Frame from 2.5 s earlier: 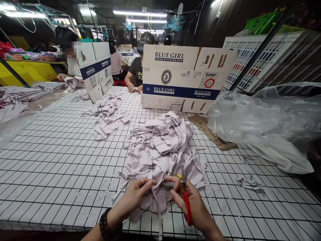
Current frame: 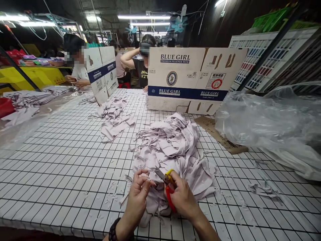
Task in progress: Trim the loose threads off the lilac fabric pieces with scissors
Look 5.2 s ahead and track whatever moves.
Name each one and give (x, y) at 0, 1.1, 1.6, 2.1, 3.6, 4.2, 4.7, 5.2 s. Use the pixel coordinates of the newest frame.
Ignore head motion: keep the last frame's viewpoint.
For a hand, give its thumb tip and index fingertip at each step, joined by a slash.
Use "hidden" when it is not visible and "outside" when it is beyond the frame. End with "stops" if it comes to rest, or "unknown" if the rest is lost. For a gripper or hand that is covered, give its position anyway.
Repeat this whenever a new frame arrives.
red and yellow scissors: (168, 185) (182, 203) (183, 204) (181, 203) (164, 116) (186, 119) (200, 143) (216, 157)
lilac fabric piece with strap: hidden (163, 201) (162, 201) (162, 201) (140, 140) (151, 141) (149, 155) (171, 171)
right hand: (167, 187)/(168, 185) (172, 207)/(181, 202) (173, 203)/(183, 207) (173, 203)/(189, 208) (141, 126)/(153, 122) (163, 127)/(171, 124) (184, 145)/(190, 143) (204, 159)/(208, 159)

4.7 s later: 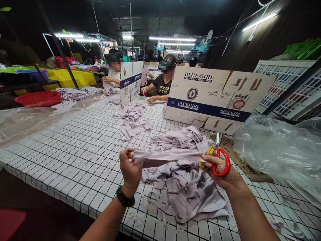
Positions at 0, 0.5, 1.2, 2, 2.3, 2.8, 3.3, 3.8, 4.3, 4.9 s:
red and yellow scissors: (217, 156) (233, 176) (206, 164) (211, 165) (250, 163) (233, 185) (193, 227) (188, 200) (170, 192) (191, 184)
lilac fabric piece with strap: (167, 157) (183, 180) (180, 183) (164, 175) (161, 163) (157, 170) (153, 173) (153, 173) (151, 172) (160, 173)
left hand: (140, 158)/(136, 153) (157, 189)/(156, 190) (169, 180)/(172, 192) (159, 150)/(166, 155) (147, 139)/(151, 143) (158, 186)/(160, 195) (165, 188)/(168, 190) (168, 195)/(168, 190) (168, 210)/(172, 195) (145, 159)/(147, 155)
right hand: (201, 155)/(207, 155) (218, 175)/(223, 177) (189, 170)/(194, 168) (192, 163)/(199, 165) (227, 158)/(234, 162) (211, 187)/(218, 192) outside (170, 200)/(176, 198) (170, 194)/(170, 192) (179, 187)/(182, 185)

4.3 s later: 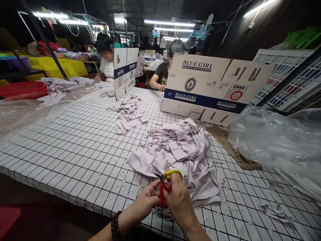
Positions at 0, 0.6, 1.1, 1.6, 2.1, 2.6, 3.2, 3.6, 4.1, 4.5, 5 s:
red and yellow scissors: (167, 183) (188, 176) (184, 195) (186, 204) (193, 195) (166, 171) (176, 182) (182, 195) stops
lilac fabric piece with strap: (148, 165) (157, 166) (162, 170) (157, 175) (155, 173) (149, 169) stops
left hand: (166, 201)/(169, 186) (142, 152)/(144, 149) (179, 146)/(184, 148) (167, 192)/(166, 205) (164, 186)/(164, 193) (158, 181)/(161, 187) (160, 176)/(164, 183) (161, 180)/(164, 189) (160, 181)/(162, 190) stops
right hand: (167, 185)/(167, 184) (176, 179)/(179, 177) (173, 193)/(174, 198) (179, 200)/(179, 207) (180, 193)/(182, 185) (163, 177)/(165, 174) (165, 185)/(171, 184) (172, 200)/(184, 195) (170, 197)/(181, 193) (172, 195)/(182, 196) (171, 193)/(185, 197)

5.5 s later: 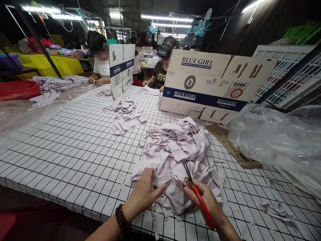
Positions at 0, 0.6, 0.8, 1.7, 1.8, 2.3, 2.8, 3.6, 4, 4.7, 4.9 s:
red and yellow scissors: (195, 190) (213, 200) (200, 189) (197, 188) (194, 185) (213, 192) (223, 205) (221, 221) (221, 220) (221, 218) (237, 202)
lilac fabric piece with strap: (151, 170) (127, 112) (126, 121) stops
lilac fabric piece with strap: hidden hidden hidden (179, 179) (179, 179) (190, 180) (199, 185) (198, 182) (197, 183) (196, 183) (193, 177)
left hand: (163, 184)/(159, 176) (138, 92)/(134, 96) (170, 135)/(162, 136) (179, 179)/(176, 186) (179, 180)/(175, 185) (199, 191)/(195, 200) (212, 190)/(211, 197) (207, 191)/(205, 201) (206, 192)/(203, 201) (209, 191)/(203, 200) (188, 178)/(186, 186)
right hand: (182, 191)/(190, 195) (198, 194)/(205, 197) (191, 183)/(197, 184) (190, 188)/(190, 183) (186, 186)/(191, 181) (202, 186)/(205, 184) (208, 195)/(213, 199) (210, 213)/(223, 219) (211, 214)/(222, 223) (208, 210)/(230, 228) (220, 196)/(227, 202)

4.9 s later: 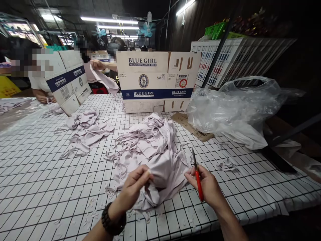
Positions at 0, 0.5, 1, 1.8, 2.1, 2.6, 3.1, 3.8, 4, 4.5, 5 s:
red and yellow scissors: (197, 174) (157, 176) (166, 169) (141, 154) (139, 154) (134, 156) (131, 174) (92, 145) (105, 152) (127, 176) (141, 186)
lilac fabric piece with strap: (160, 170) (123, 173) (121, 176) (115, 174) (115, 174) (112, 176) (102, 184) (76, 178) (87, 181) (116, 191) (120, 197)
left hand: (150, 174)/(152, 182) (92, 162)/(95, 164) (102, 162)/(100, 163) (139, 166)/(138, 161) (135, 171)/(132, 165) (128, 163)/(132, 165) (113, 180)/(117, 176) (47, 194)/(70, 190) (73, 189)/(96, 185) (104, 185)/(118, 184) (113, 186)/(119, 199)
right hand: (185, 175)/(192, 178) (149, 183)/(151, 169) (157, 166)/(160, 164) (136, 155)/(137, 152) unknown

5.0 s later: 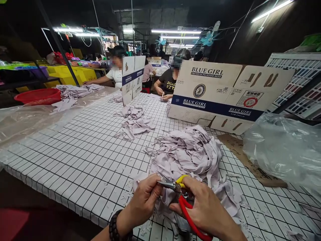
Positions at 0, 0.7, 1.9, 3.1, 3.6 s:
red and yellow scissors: (184, 197) (184, 200) (201, 198) (187, 193) (195, 198)
lilac fabric piece with strap: (165, 197) (164, 199) (141, 126) (136, 128) (136, 128)
left hand: (163, 183)/(164, 198) (163, 185)/(165, 200) (154, 114)/(152, 113) (153, 220)/(150, 220) (160, 200)/(160, 204)
right hand: (171, 205)/(184, 198) (175, 200)/(188, 202) (189, 195)/(196, 202) (178, 191)/(183, 192) (180, 191)/(185, 197)

